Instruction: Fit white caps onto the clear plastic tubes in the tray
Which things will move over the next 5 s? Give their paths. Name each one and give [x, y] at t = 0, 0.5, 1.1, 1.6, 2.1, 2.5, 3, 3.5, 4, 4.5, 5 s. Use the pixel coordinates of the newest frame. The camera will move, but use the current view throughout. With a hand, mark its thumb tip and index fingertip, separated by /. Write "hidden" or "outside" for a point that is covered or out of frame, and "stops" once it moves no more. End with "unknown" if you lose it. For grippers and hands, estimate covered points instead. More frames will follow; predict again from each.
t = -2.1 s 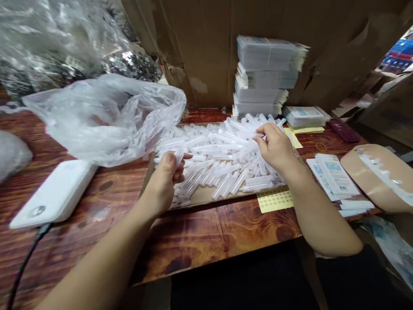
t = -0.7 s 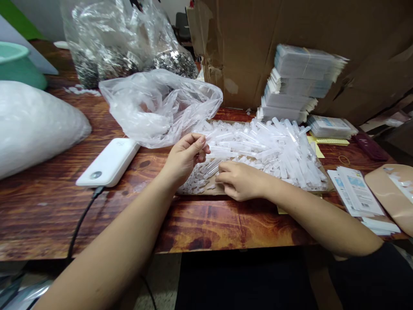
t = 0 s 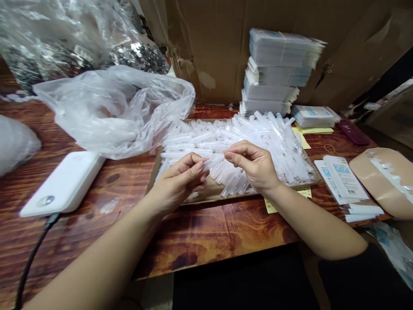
clear plastic tube: [208, 162] [205, 167] [195, 164] [187, 162] [213, 172] [214, 173] [216, 175] [225, 169] [264, 121] hidden hidden
left hand: [210, 167]/[201, 172] [211, 168]/[200, 171] [162, 138]/[152, 146] [202, 162]/[192, 162] [212, 175]/[207, 176] [214, 177]/[208, 177] [216, 178]/[210, 182] [213, 182]/[221, 176] [179, 174]/[178, 175] [166, 163]/[165, 160] [164, 169]/[165, 164]
right hand: [221, 156]/[225, 157] [212, 164]/[223, 166] [181, 189]/[179, 195] [226, 172]/[222, 173] [226, 176]/[224, 171] [225, 173]/[228, 176] [225, 176]/[229, 179] [225, 164]/[241, 175] [257, 126]/[260, 120] [187, 195]/[188, 204] [203, 190]/[199, 195]

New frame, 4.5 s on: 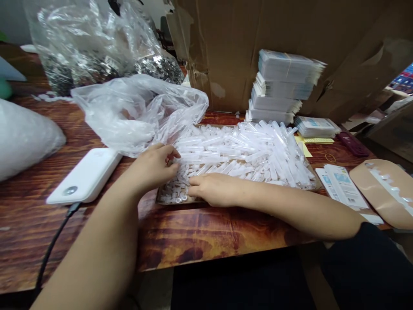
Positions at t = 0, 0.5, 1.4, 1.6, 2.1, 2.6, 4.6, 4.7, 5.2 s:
clear plastic tube: hidden hidden [216, 164] [225, 168] [221, 172] [224, 178] hidden hidden hidden
small bunch of clear plastic tubes: hidden hidden hidden hidden hidden hidden [203, 150] [202, 151] [210, 157]
left hand: [179, 163]/[178, 160] [176, 168]/[177, 164] [215, 167]/[206, 165] [219, 172]/[212, 170] [224, 175]/[216, 173] [224, 180]/[210, 182] [219, 162]/[200, 162] [220, 160]/[197, 160] [224, 162]/[215, 158]
right hand: [196, 193]/[196, 202] [210, 189]/[207, 194] [240, 170]/[243, 168] [243, 170]/[247, 169] [243, 178]/[238, 180] [244, 178]/[241, 185] [215, 182]/[212, 187] [218, 179]/[213, 184] [232, 178]/[230, 186]

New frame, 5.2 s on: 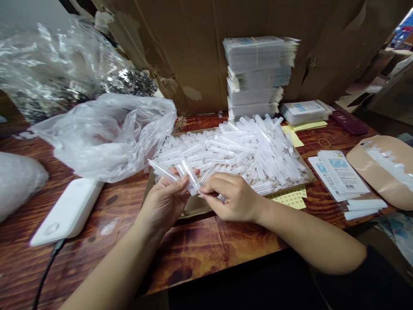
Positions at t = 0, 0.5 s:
right hand: [206, 193]/[205, 201] [203, 187]/[203, 188]

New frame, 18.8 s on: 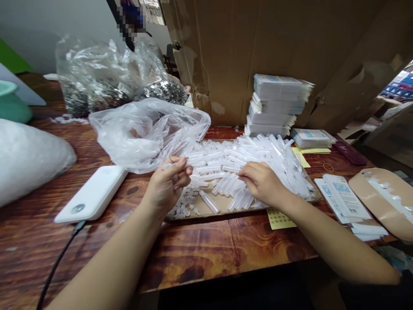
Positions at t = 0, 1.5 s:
left hand: [192, 161]/[181, 165] [215, 180]/[203, 183]
right hand: [240, 176]/[236, 180] [230, 187]/[230, 184]

